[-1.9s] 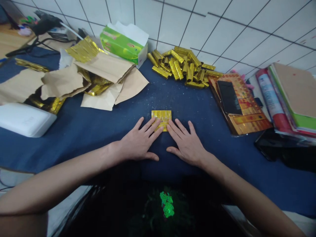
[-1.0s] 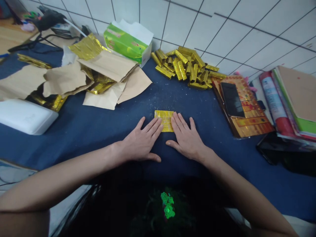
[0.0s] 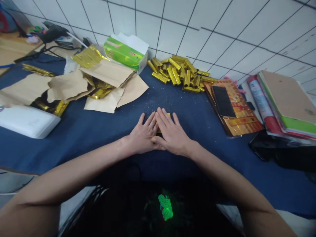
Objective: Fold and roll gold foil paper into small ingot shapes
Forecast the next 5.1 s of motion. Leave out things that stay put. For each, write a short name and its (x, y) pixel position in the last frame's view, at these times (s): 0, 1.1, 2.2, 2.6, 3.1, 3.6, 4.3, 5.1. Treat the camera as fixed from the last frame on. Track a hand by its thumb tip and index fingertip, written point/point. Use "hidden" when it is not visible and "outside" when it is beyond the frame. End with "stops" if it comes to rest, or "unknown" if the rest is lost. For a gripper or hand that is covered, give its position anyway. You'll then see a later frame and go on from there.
left hand: (166, 148)/(163, 119) (164, 162)/(168, 129) (159, 173)/(165, 136) (160, 172)/(165, 136) (164, 160)/(165, 134) (157, 133)/(158, 133) (158, 135)/(161, 133) (162, 133)/(163, 132)
right hand: (154, 137)/(157, 112) (170, 125)/(163, 111) (159, 143)/(157, 117) (161, 130)/(160, 113) (169, 139)/(166, 136) (172, 134)/(167, 134) (169, 133)/(163, 130) (169, 130)/(166, 131)

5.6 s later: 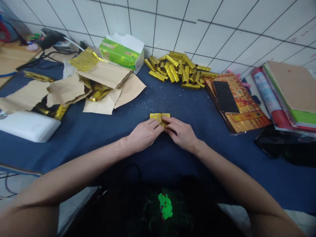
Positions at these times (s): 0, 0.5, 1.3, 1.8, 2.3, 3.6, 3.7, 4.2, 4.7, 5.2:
left hand: (159, 131)/(163, 129) (159, 130)/(161, 130) (157, 131)/(157, 132) (155, 129)/(158, 130) (156, 128)/(157, 128) (151, 125)/(158, 125) (151, 125)/(157, 125) (151, 125)/(156, 124) (153, 123)/(155, 123) (155, 124)/(160, 121)
right hand: (166, 129)/(163, 130) (166, 132)/(163, 131) (166, 130)/(163, 133) (166, 130)/(162, 132) (167, 127)/(165, 129) (168, 127)/(166, 129) (168, 126)/(166, 129) (168, 126)/(167, 128) (169, 126)/(168, 130) (169, 126)/(170, 127)

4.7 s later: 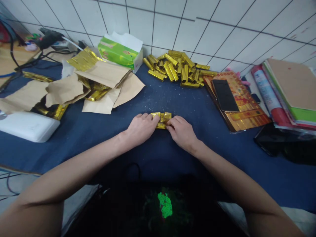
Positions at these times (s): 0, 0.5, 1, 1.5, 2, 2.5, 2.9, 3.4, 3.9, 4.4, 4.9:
left hand: (153, 122)/(154, 122) (155, 123)/(160, 120) (157, 126)/(164, 122) (159, 128)/(164, 125) (157, 128)/(166, 124) (157, 129)/(165, 125) (160, 130)/(165, 125) (161, 129)/(165, 125) (160, 129)/(165, 124) (160, 126)/(164, 125) (159, 125)/(165, 121)
right hand: (168, 125)/(168, 129) (169, 125)/(169, 126) (169, 125)/(165, 121) (168, 126)/(165, 121) (169, 125)/(163, 121) (173, 134)/(166, 130) (171, 130)/(166, 129) (171, 127)/(166, 128) (172, 129)/(164, 127) (170, 122)/(167, 124) (168, 117)/(167, 120)

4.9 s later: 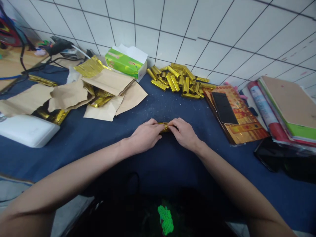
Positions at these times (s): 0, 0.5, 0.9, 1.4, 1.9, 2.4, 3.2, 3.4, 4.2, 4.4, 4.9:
gold foil paper piece: (165, 127) (164, 126) (164, 128) (163, 127) (163, 128) (161, 131) (161, 135) stops
left hand: (160, 134)/(165, 130) (159, 127)/(164, 127) (159, 131)/(161, 130) (156, 125)/(158, 125) (159, 128)/(158, 125) (159, 124)/(159, 125) (163, 128)/(163, 129) (164, 127)/(164, 129) (167, 125)/(166, 129) (165, 124)/(165, 129) (167, 127)/(166, 131)
right hand: (169, 126)/(168, 130) (171, 123)/(169, 126) (170, 124)/(167, 128) (171, 123)/(165, 123) (169, 125)/(165, 127) (168, 126)/(165, 127) (169, 128)/(167, 128) (171, 126)/(170, 127) stops

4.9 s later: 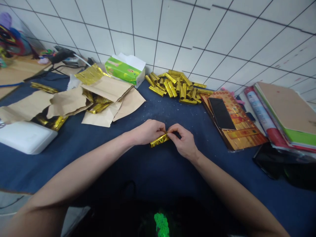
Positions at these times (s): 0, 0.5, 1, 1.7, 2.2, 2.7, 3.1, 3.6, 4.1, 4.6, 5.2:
gold foil paper piece: (159, 140) (161, 138) (169, 127) (170, 127) (170, 125) (170, 128) (168, 128) (165, 130) (167, 130) stops
left hand: (164, 133)/(163, 137) (165, 130)/(164, 134) (165, 129)/(162, 126) (165, 125)/(162, 128) (167, 123)/(162, 124) (165, 119)/(158, 124) (164, 119)/(162, 120) (162, 121)/(160, 124) (168, 124)/(166, 122) (168, 127)/(165, 123) (167, 124)/(162, 125)
right hand: (169, 133)/(168, 135) (169, 132)/(169, 134) (179, 126)/(178, 129) (179, 127)/(178, 129) (180, 126)/(179, 128) (179, 128)/(177, 130) (178, 129)/(176, 131) (170, 131)/(167, 128) (173, 130)/(170, 133) stops

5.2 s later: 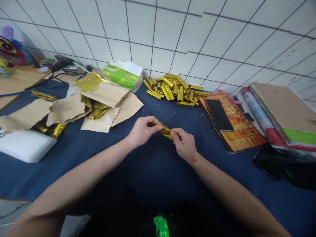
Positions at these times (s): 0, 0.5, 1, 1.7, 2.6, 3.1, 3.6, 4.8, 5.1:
left hand: (164, 128)/(160, 129) (164, 126)/(159, 130) (167, 131)/(164, 130) (165, 128)/(162, 124) (163, 130)/(162, 133) (160, 127)/(159, 129) (158, 125)/(158, 127) (170, 135)/(163, 133) (168, 131)/(163, 131)
right hand: (172, 133)/(169, 134) (172, 132)/(170, 137) (172, 133)/(169, 137) (171, 134)/(169, 138) (165, 136)/(165, 145) (164, 137)/(165, 145) (162, 139)/(164, 145) (167, 135)/(167, 143) (167, 135)/(168, 143)

